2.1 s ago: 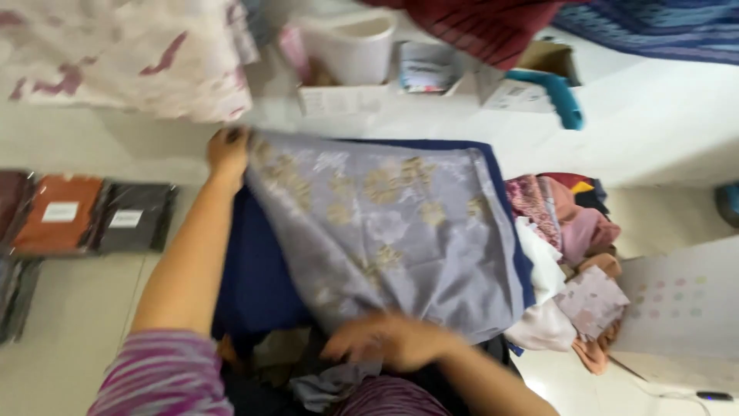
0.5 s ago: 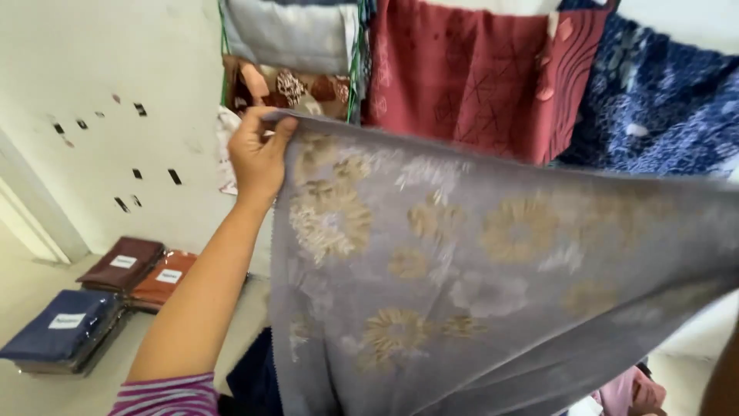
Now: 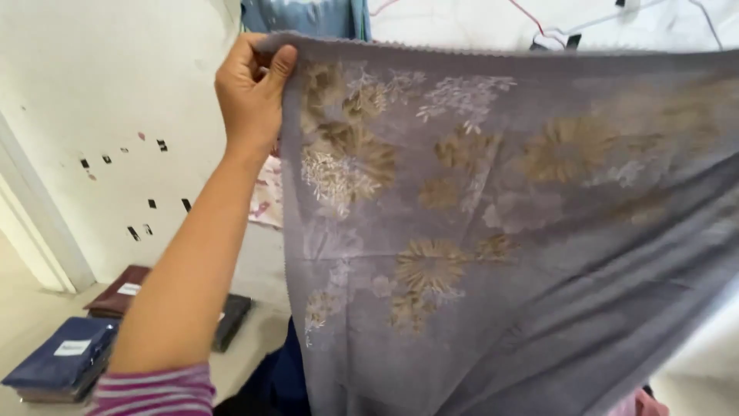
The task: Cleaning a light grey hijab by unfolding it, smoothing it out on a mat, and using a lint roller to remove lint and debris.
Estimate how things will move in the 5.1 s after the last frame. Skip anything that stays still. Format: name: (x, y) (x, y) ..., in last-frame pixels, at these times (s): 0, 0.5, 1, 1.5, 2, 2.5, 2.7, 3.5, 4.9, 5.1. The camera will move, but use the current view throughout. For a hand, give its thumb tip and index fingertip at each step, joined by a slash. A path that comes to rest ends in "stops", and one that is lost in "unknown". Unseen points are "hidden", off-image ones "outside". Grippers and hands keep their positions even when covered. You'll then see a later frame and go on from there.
light grey floral hijab: (491, 231) (480, 275) (436, 335) (426, 327) (426, 321) (422, 323) (424, 326) (422, 341) (421, 329) (429, 333)
left hand: (291, 48)/(281, 48) (281, 66)/(260, 68) (339, 210)/(328, 208) (359, 232)/(348, 233) (353, 233)/(350, 232) (346, 229)/(346, 232) (345, 230)/(344, 232) (339, 237)/(337, 236) (286, 369)/(269, 378) (286, 369)/(272, 384)

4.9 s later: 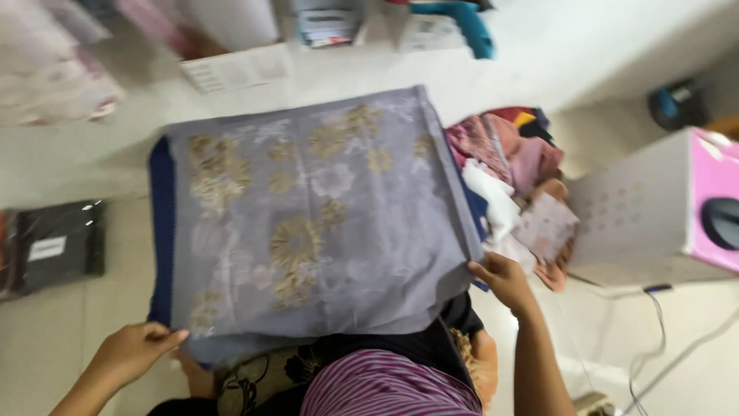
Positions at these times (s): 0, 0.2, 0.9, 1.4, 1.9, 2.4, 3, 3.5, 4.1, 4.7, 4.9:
light grey floral hijab: (318, 220) (327, 222) (327, 214) (322, 198) (314, 198) (324, 201) (307, 227) (305, 225) (322, 227) (327, 227) (331, 221)
left hand: (182, 336)/(168, 351) (181, 337)/(176, 357) (210, 311)/(207, 296) (195, 306)/(198, 309) (197, 304)/(204, 308) (197, 323)/(202, 299) (175, 341)/(186, 343) (175, 359)/(184, 349) (188, 342)/(181, 354) (180, 339)/(171, 323) (188, 347)/(180, 353)
right hand: (472, 266)/(479, 274) (495, 254)/(490, 258) (342, 268)/(342, 261) (264, 267)/(261, 270) (274, 253)/(263, 256) (245, 299)/(241, 290) (456, 271)/(478, 254) (474, 274)/(478, 274) (518, 262)/(513, 265) (502, 250)/(495, 253) (503, 252)/(498, 253)

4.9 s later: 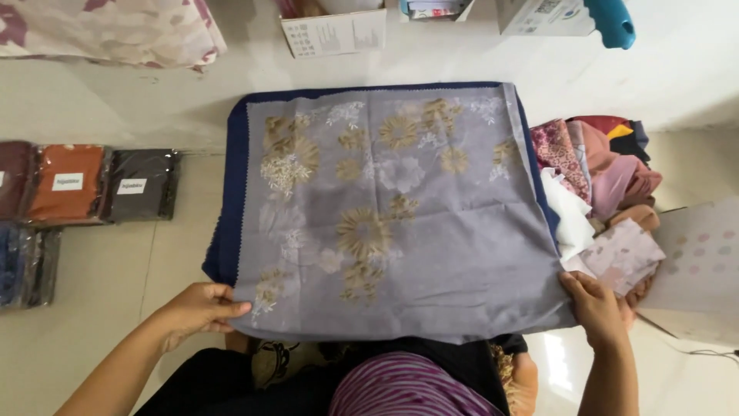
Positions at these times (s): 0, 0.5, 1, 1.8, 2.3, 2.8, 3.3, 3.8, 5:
light grey floral hijab: (395, 216) (387, 224) (389, 218) (384, 205) (372, 211) (382, 225) (383, 216) stops
left hand: (247, 310)/(239, 313) (252, 309)/(250, 317) (256, 297)/(246, 314) (295, 225)/(296, 206) (288, 230)/(277, 188) (301, 159)/(290, 136) (344, 177)/(332, 149) (353, 236)/(355, 201) (271, 277)/(275, 251)
right hand: (572, 280)/(566, 280) (556, 293)/(545, 298) (547, 226)/(559, 220) (414, 212)/(413, 193) (483, 166)/(498, 139) (445, 147)/(446, 125) (412, 195)/(415, 164) (420, 235)/(423, 199) (609, 89)/(636, 47)

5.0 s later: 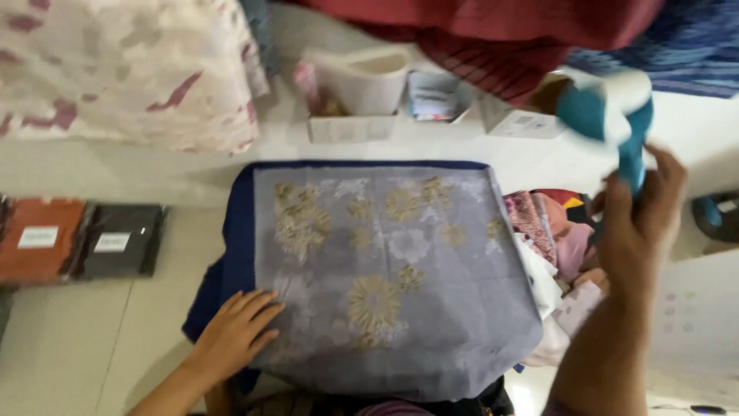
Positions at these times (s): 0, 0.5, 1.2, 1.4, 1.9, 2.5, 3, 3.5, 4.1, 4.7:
teal-handled lint roller: (618, 129) (314, 299) (521, 265) (422, 255) (385, 228) (377, 209) (430, 198) (502, 200) (524, 239) (524, 231)
left hand: (277, 330)/(282, 302) (273, 304)/(270, 271) (272, 306)/(265, 272) (289, 286)/(278, 251) (287, 281)/(271, 243) (307, 251)/(284, 213) (300, 230)/(276, 192) (297, 231)/(272, 193) (291, 233)/(268, 193) (289, 233)/(263, 193)
right hand: (609, 186)/(633, 157) (322, 285)/(343, 289) (536, 257)/(543, 263) (438, 254)/(455, 259) (402, 228)/(415, 230) (392, 212)/(405, 218) (444, 197)/(456, 205) (518, 206)/(521, 204) (548, 244)/(546, 264) (529, 241)/(534, 240)

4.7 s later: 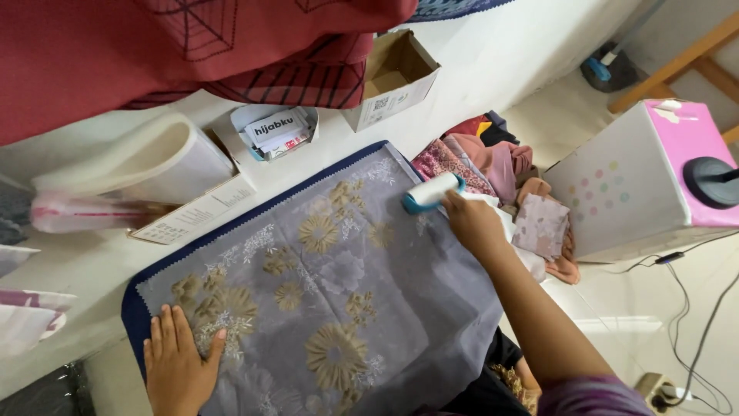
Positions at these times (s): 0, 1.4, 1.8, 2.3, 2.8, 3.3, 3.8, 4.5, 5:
teal-handled lint roller: (436, 196) (412, 165) (411, 167) (399, 150) (397, 149) (407, 159) (432, 181) (450, 207) (507, 277)
right hand: (446, 204)/(451, 197) (420, 169)/(421, 171) (423, 174)/(422, 173) (408, 154)/(411, 157) (409, 151)/(410, 154) (412, 162)/(419, 164) (440, 187)/(446, 185) (460, 216)/(462, 210) (517, 290)/(518, 275)

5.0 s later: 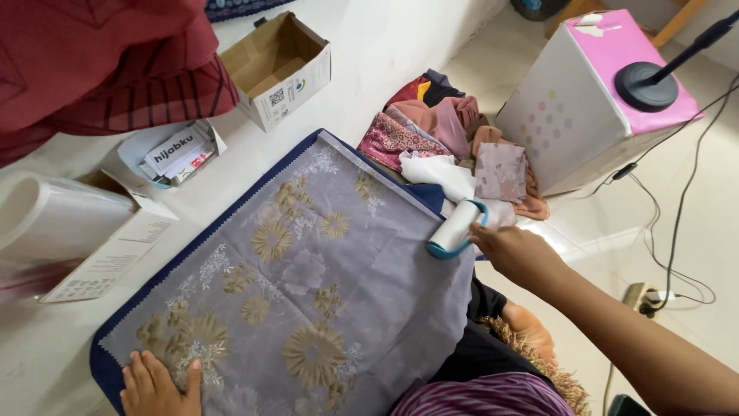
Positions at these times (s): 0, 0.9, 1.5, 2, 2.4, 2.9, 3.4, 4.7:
light grey floral hijab: (303, 295) (303, 295) (303, 295) (303, 295) (320, 304) (325, 301) (316, 305) (289, 374)
teal-handled lint roller: (462, 231) (447, 198) (272, 68) (287, 72) stops
left hand: (198, 367)/(145, 356) (199, 365)/(143, 356) (201, 363)/(145, 353) (203, 363)/(149, 355) (161, 348)/(143, 348) (149, 340)/(133, 341) (114, 371)/(93, 369) outside
right hand: (473, 242)/(472, 226) (475, 197)/(466, 189) (286, 56)/(293, 68) (340, 141)/(341, 139) (320, 146)/(325, 135) (326, 131)/(328, 125) (333, 133)/(333, 126) (364, 105)/(357, 76)

